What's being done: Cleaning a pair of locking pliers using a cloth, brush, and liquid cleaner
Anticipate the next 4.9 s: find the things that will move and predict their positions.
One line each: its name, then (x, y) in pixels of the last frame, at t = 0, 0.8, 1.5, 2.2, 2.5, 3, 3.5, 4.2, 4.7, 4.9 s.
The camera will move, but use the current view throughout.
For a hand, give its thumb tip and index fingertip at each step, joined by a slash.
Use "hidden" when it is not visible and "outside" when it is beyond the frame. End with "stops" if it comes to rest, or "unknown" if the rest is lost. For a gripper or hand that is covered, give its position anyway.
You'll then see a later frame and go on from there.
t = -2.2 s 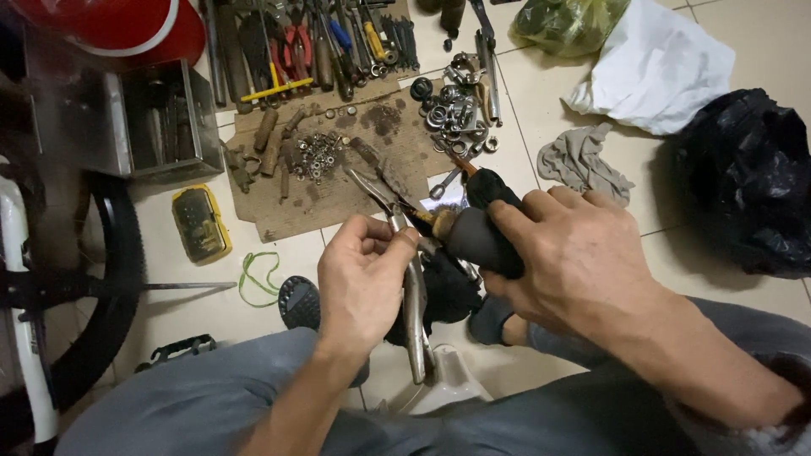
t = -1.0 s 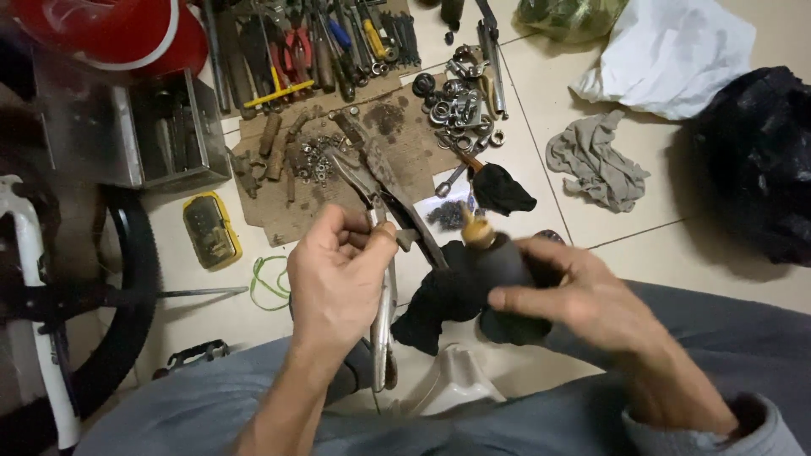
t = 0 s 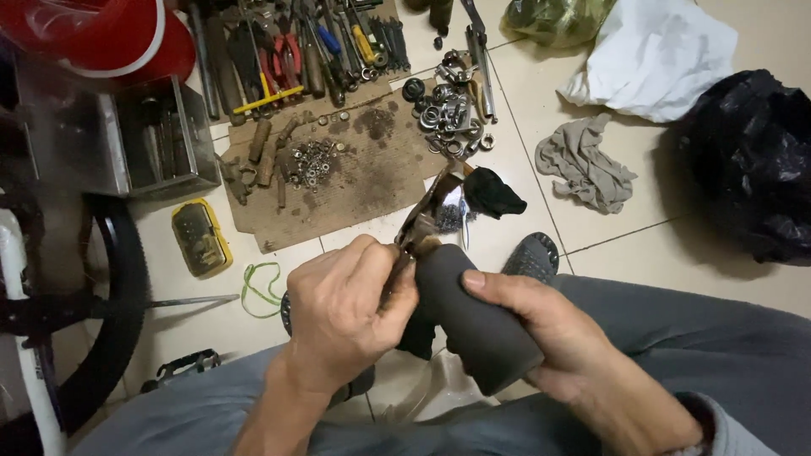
metal locking pliers: (416, 228) (351, 210) (354, 206) (360, 210) (360, 211) (357, 206) (322, 210) (321, 209) (322, 205) (331, 205)
dark squeeze bottle with yellow nozzle: (471, 314) (431, 341) (417, 337) (412, 326) (418, 330) (438, 284) (528, 156) stops
small black cloth: (493, 194) (493, 194) (493, 194) (493, 194) (493, 194) (493, 194) (493, 194) (477, 188) (461, 155) (411, 194)
left hand: (403, 263)/(394, 274) (355, 217)/(345, 225) (358, 217)/(346, 224) (365, 221)/(351, 227) (365, 223)/(353, 229) (362, 221)/(350, 226) (331, 229)/(320, 238) (326, 221)/(319, 227) (329, 211)/(321, 221) (329, 213)/(327, 218)
right hand: (479, 281)/(454, 302) (435, 342)/(418, 332) (417, 332)/(401, 329) (412, 315)/(395, 322) (418, 319)/(397, 322) (433, 313)/(435, 271) (513, 174)/(543, 151) (491, 209)/(514, 193) (494, 166)/(494, 160) (460, 214)/(458, 197)

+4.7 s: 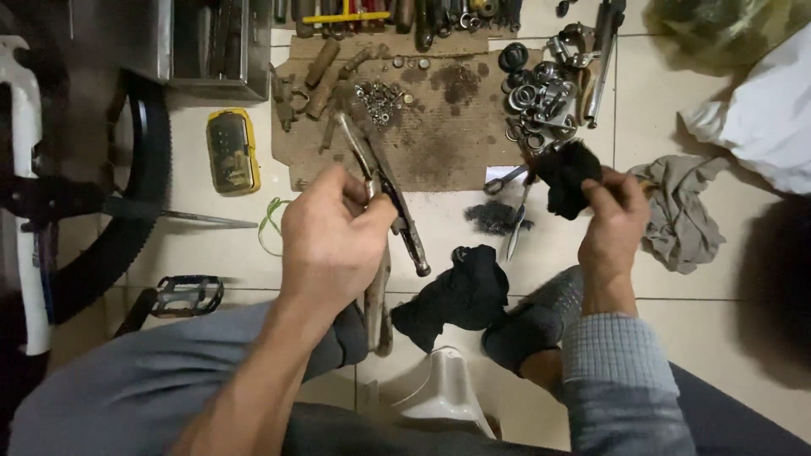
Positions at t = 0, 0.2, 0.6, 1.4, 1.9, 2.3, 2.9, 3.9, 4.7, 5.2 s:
metal locking pliers: (379, 193) (389, 195) (411, 202) (401, 173) (383, 164) (410, 188) (401, 204) (395, 209) (379, 209) (383, 206)
dark squeeze bottle with yellow nozzle: (637, 187) (637, 187) (637, 187) (637, 187) (637, 187) (637, 187) (637, 187) (637, 187) (637, 187) (617, 193)
small black cloth: (569, 177) (505, 228) (458, 254) (467, 322) (469, 334) (479, 294) stops
left hand: (385, 203)/(372, 211) (385, 207)/(379, 207) (414, 216)/(407, 216) (399, 196)/(402, 192) (375, 182)/(381, 179) (394, 183)/(389, 195) (387, 196)/(386, 207) (369, 191)/(360, 199) (366, 196)/(355, 206) (371, 191)/(361, 204)
right hand: (590, 187)/(592, 179) (539, 249)/(543, 226) (440, 265)/(452, 232) (474, 357)/(465, 328) (461, 379)/(456, 313) (479, 270)/(516, 250) (586, 224)/(639, 236) (429, 306)/(429, 296) (592, 219)/(630, 236) (589, 190)/(623, 187)

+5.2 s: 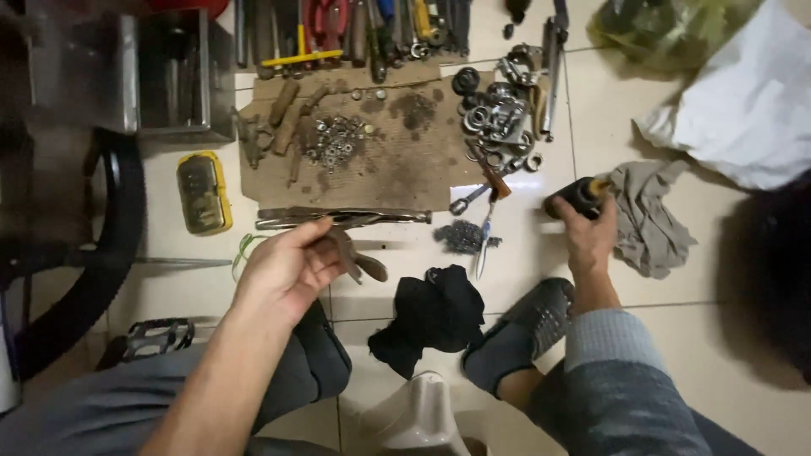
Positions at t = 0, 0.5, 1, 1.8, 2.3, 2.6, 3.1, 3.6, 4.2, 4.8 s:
metal locking pliers: (342, 228) (360, 232) (366, 235) (369, 238) (370, 240) (371, 240) (379, 235) (364, 224) (366, 203) (361, 210)
dark squeeze bottle with yellow nozzle: (575, 199) (451, 236) (446, 290) (428, 313) (409, 336) (425, 321) (539, 190) (556, 218) stops
small black cloth: (454, 308) (454, 308) (454, 308) (454, 308) (454, 308) (454, 308) (454, 308) (454, 308) (445, 276) (464, 269)
larger black cloth: (408, 333) (408, 333) (408, 333) (408, 333) (408, 333) (408, 333) (408, 333) (408, 333) (408, 333) (422, 267)
left hand: (328, 215)/(322, 227) (347, 229)/(358, 230) (354, 231)/(366, 232) (357, 238)/(369, 236) (357, 236)/(369, 238) (357, 238)/(370, 234) (360, 235)/(368, 235) (348, 219)/(350, 224) (350, 206)/(346, 216) (355, 213)/(339, 221)
right hand: (554, 197)/(589, 191) (482, 239)/(454, 170) (489, 273)/(459, 204) (493, 268)/(454, 209) (502, 250)/(457, 215) (497, 272)/(468, 217) (523, 204)/(544, 133) (540, 220)/(567, 208) (426, 304)/(445, 269) (496, 262)/(490, 246)

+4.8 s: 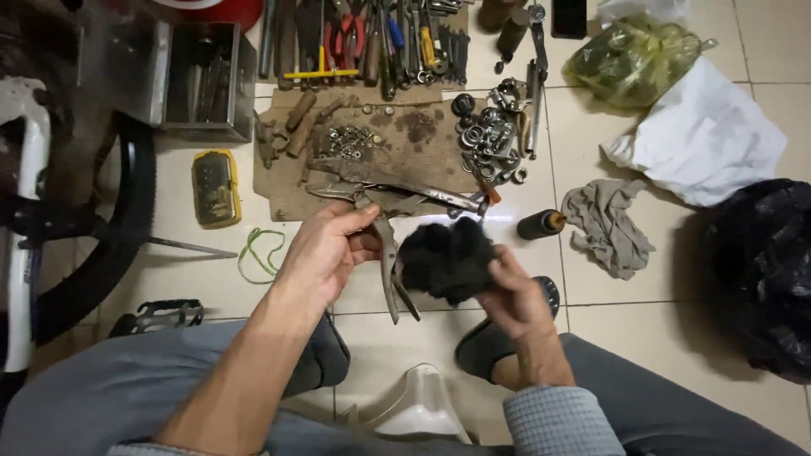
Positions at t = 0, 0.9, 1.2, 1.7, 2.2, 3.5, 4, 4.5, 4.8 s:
metal locking pliers: (383, 203) (358, 198) (321, 210) (350, 207) (347, 206) (366, 212) (372, 206) (376, 209) (377, 211)
small black cloth: (466, 260) (458, 362) (458, 362) (426, 305) (447, 322) (381, 215) (395, 225) (362, 203) (368, 211)
larger black cloth: (428, 260) (412, 351) (412, 351) (401, 338) (411, 329) (438, 333) stops
left hand: (378, 204)/(362, 213) (354, 201)/(335, 215) (309, 220)/(296, 235) (328, 208)/(329, 208) (335, 211)/(334, 211) (379, 234)/(376, 233) (373, 232)/(379, 220) (391, 237)/(393, 230) (385, 245)/(378, 239)
right hand: (490, 261)/(484, 248) (447, 300)/(454, 299) (483, 269)/(493, 272) (438, 304)/(445, 280) (401, 340)/(412, 300) (391, 212)/(375, 217) (409, 247)/(405, 222) (397, 217)/(375, 202) (419, 232)/(392, 208)

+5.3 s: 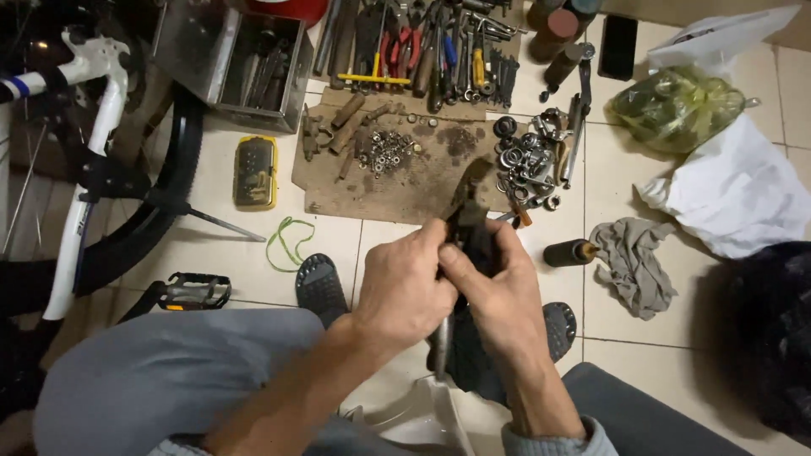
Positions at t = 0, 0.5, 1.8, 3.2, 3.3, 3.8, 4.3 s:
metal locking pliers: (459, 234) (481, 233) (467, 230) (458, 225) (461, 231) (451, 227) (448, 218)
small black cloth: (476, 243) (485, 258) (526, 245) (482, 235) (498, 228) (481, 224) (475, 246)
left hand: (445, 269)/(441, 255) (479, 280)/(431, 239) (472, 281)/(454, 271) (464, 278)/(446, 277) (471, 280)/(450, 277) (469, 277)/(449, 272) (462, 272)/(441, 267)
right hand: (439, 252)/(455, 227) (492, 254)/(494, 242) (542, 234)/(557, 226) (483, 240)/(482, 224) (506, 226)/(505, 208) (493, 228)/(492, 207) (465, 258)/(479, 228)

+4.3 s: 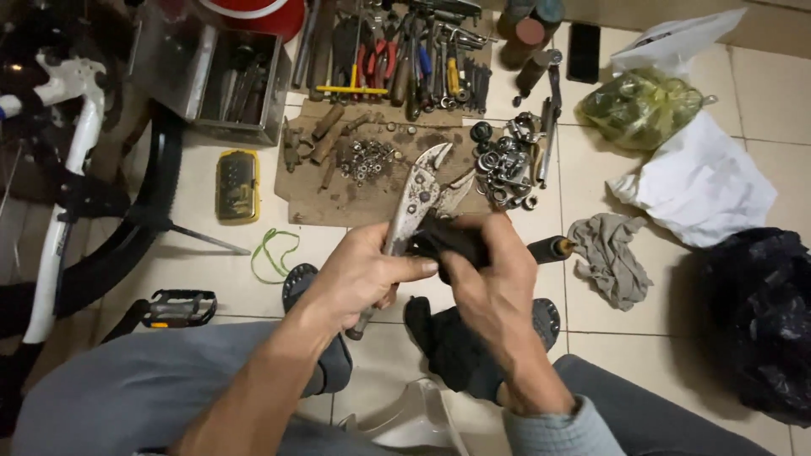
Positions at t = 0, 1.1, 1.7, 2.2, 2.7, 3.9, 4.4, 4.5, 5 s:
metal locking pliers: (421, 215) (428, 211) (415, 208) (420, 208) (422, 204) (397, 255) (385, 240) (389, 243) (406, 249)
small black cloth: (449, 241) (456, 237) (493, 269) (461, 258) (462, 242) (461, 304) (442, 260) (420, 278) (418, 312)
left hand: (437, 266)/(417, 263) (460, 261)/(438, 273) (412, 202)/(410, 253) (433, 208)/(424, 252) (436, 213)/(427, 255) (388, 227)/(396, 198) (383, 212)/(435, 208) (388, 212)/(443, 210) (399, 218)/(443, 213)
right hand: (440, 253)/(450, 223) (438, 249)/(458, 216) (496, 285)/(481, 248) (473, 278)/(469, 238) (475, 254)/(465, 232) (489, 330)/(465, 274) (473, 291)/(467, 224) (446, 322)/(415, 252) (438, 320)/(408, 281)

